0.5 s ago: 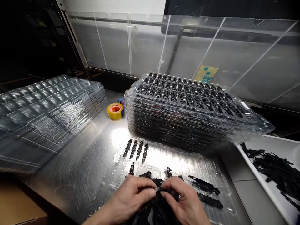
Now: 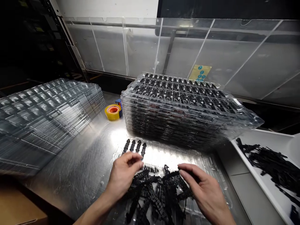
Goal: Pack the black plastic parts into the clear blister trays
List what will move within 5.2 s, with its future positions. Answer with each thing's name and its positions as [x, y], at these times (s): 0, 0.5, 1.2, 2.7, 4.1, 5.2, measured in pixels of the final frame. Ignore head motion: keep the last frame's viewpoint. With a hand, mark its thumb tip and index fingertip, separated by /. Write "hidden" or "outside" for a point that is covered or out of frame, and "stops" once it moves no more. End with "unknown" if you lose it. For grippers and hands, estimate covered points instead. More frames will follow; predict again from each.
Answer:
black plastic strip part: [148, 167] [150, 154] hidden [148, 151] stops
black plastic strip part: [172, 174] [156, 156] [155, 155] [150, 151] [158, 153] [158, 153]
black plastic strip part: hidden hidden hidden hidden [133, 166] [162, 154]
black plastic strip part: hidden hidden hidden hidden [182, 169] [169, 159]
left hand: [144, 162]/[144, 159] [143, 151]/[146, 152] [147, 153]/[146, 154] [139, 151]/[144, 148] [133, 165]/[135, 164] [160, 156]/[160, 157]
right hand: [179, 170]/[176, 165] [160, 150]/[156, 146] [158, 151]/[155, 145] [150, 155]/[149, 152] [193, 169]/[185, 164] [169, 149]/[170, 151]

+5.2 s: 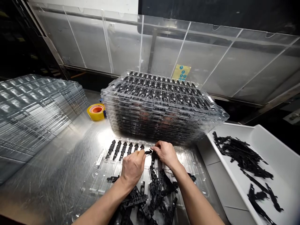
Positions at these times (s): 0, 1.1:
left hand: [144, 154]/[145, 156] [151, 162]/[150, 163]
right hand: [153, 146]/[155, 149] [171, 185]/[162, 175]

